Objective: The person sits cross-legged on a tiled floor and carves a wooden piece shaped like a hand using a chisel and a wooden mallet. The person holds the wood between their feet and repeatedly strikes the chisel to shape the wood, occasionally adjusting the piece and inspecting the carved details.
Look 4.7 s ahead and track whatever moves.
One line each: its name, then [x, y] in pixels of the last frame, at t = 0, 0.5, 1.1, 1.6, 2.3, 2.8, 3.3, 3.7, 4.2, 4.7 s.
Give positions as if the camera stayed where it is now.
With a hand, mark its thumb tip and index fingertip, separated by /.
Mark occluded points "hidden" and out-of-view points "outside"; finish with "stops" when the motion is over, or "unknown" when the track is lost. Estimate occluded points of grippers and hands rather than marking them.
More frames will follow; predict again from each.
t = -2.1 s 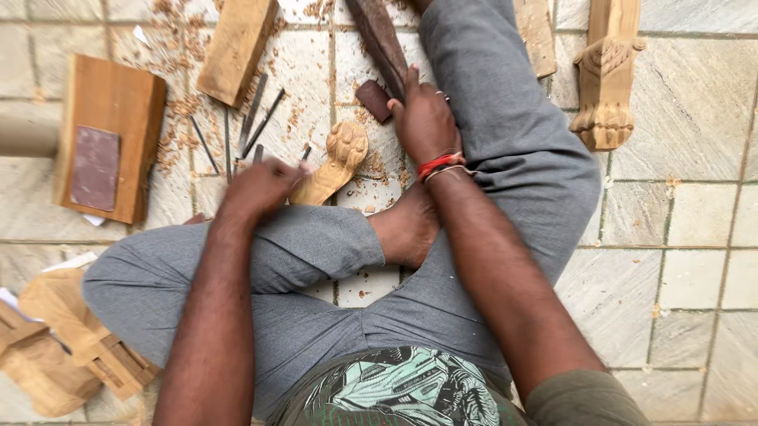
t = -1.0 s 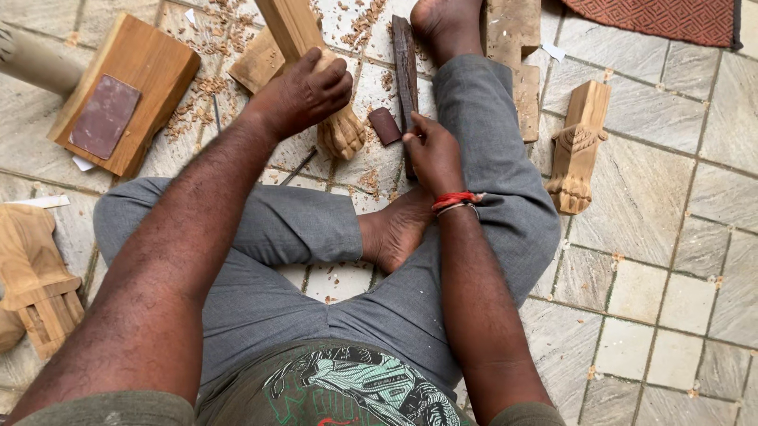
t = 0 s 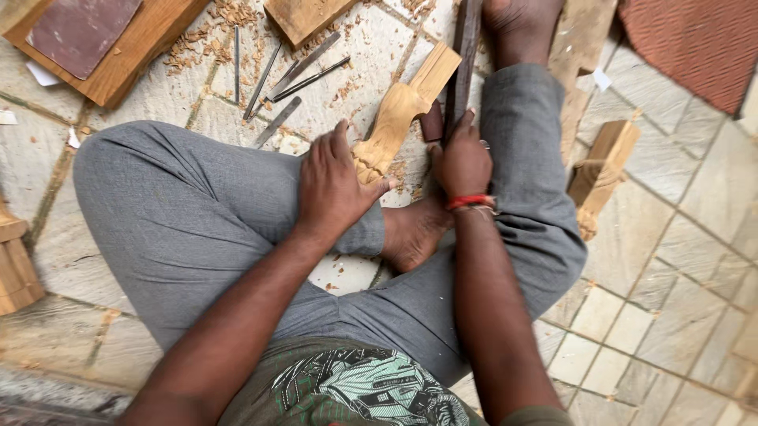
carved wooden paw-shaped leg: [399, 112] [408, 141] [397, 157] [396, 176] stops
long dark wooden mallet: [464, 65] [505, 101] [599, 135] [588, 158] [569, 161] [544, 154] [546, 149] [543, 150] [498, 155] [473, 151]
thin dark chisel with flared tip: hidden hidden hidden [320, 158] [343, 116] [259, 115] [224, 119] stops
flat grey steel chisel: [278, 121] [278, 121] [278, 121] [278, 121] [278, 121] [278, 121] [298, 144] [339, 121] [358, 130] [366, 140]
left hand: [381, 176]/[340, 121] [361, 169]/[376, 120] [344, 175]/[350, 106] [301, 171]/[295, 166] [355, 127]/[355, 113] [239, 128]/[235, 125] [279, 152]/[263, 150] [348, 132]/[341, 112] [364, 134]/[355, 113] [371, 147]/[360, 116]
right hand: [440, 149]/[475, 112] [465, 167]/[473, 160] [489, 216]/[489, 212] [509, 220]/[511, 213] [494, 213]/[502, 205] [487, 209]/[496, 199] [489, 208]/[493, 203] [486, 209]/[497, 195] [472, 220]/[514, 181] [486, 191]/[488, 143]

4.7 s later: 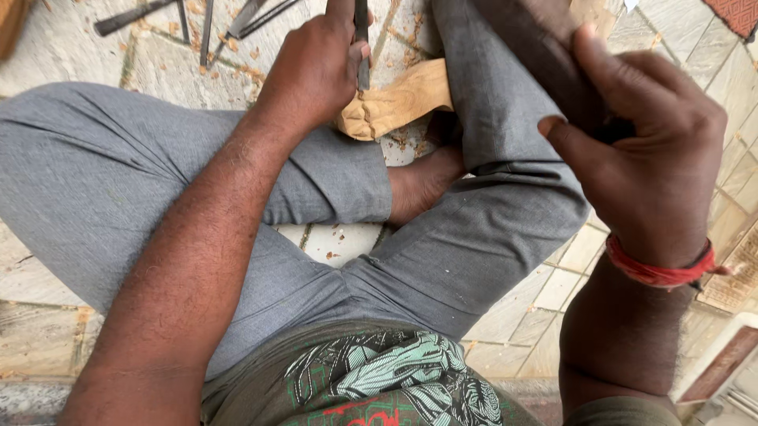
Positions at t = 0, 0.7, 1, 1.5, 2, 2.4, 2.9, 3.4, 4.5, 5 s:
long dark wooden mallet: [545, 57] [536, 68] [521, 62] [522, 81] [468, 77] [453, 71] [433, 64] [609, 107] [356, 103] [396, 101]
flat grey steel chisel: [361, 38] [376, 40] [383, 36] [386, 41] [421, 40] [481, 45] [552, 60] [674, 83] hidden hidden
left hand: [366, 48]/[351, 1] [368, 61]/[354, 9] [367, 67]/[353, 15] [365, 63]/[354, 30] [362, 77]/[351, 44] [368, 83]/[355, 49] [364, 93]/[355, 70] [335, 79]/[333, 77] [348, 105]/[339, 85] [366, 95]/[354, 79]
right hand: [539, 114]/[563, 45] [537, 134]/[566, 66] [534, 151]/[564, 78] [520, 165]/[576, 98] [506, 166]/[543, 105] [503, 169]/[539, 115] [512, 177]/[544, 132] [586, 175]/[594, 115] [474, 134]/[447, 64] [479, 140]/[463, 75]

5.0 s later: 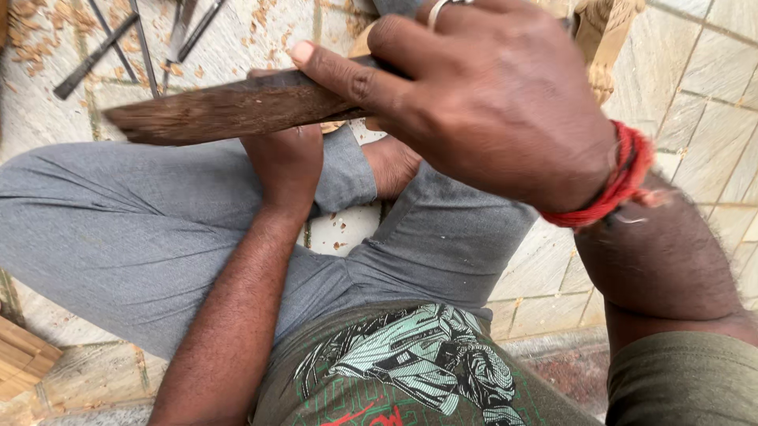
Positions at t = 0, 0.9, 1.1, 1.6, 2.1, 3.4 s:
long dark wooden mallet: [267, 103] [307, 97] [268, 100] [290, 90] [316, 102] [244, 128]
left hand: [305, 90]/[288, 78] [310, 91]/[300, 80] [309, 89]/[300, 80] [307, 94]/[297, 82] [316, 86]/[307, 75] [288, 105]/[275, 86]
right hand: [384, 115]/[321, 57] [405, 97]/[366, 54] [406, 95]/[357, 53] [402, 115]/[368, 51] [418, 108]/[368, 67] [355, 151]/[291, 61]

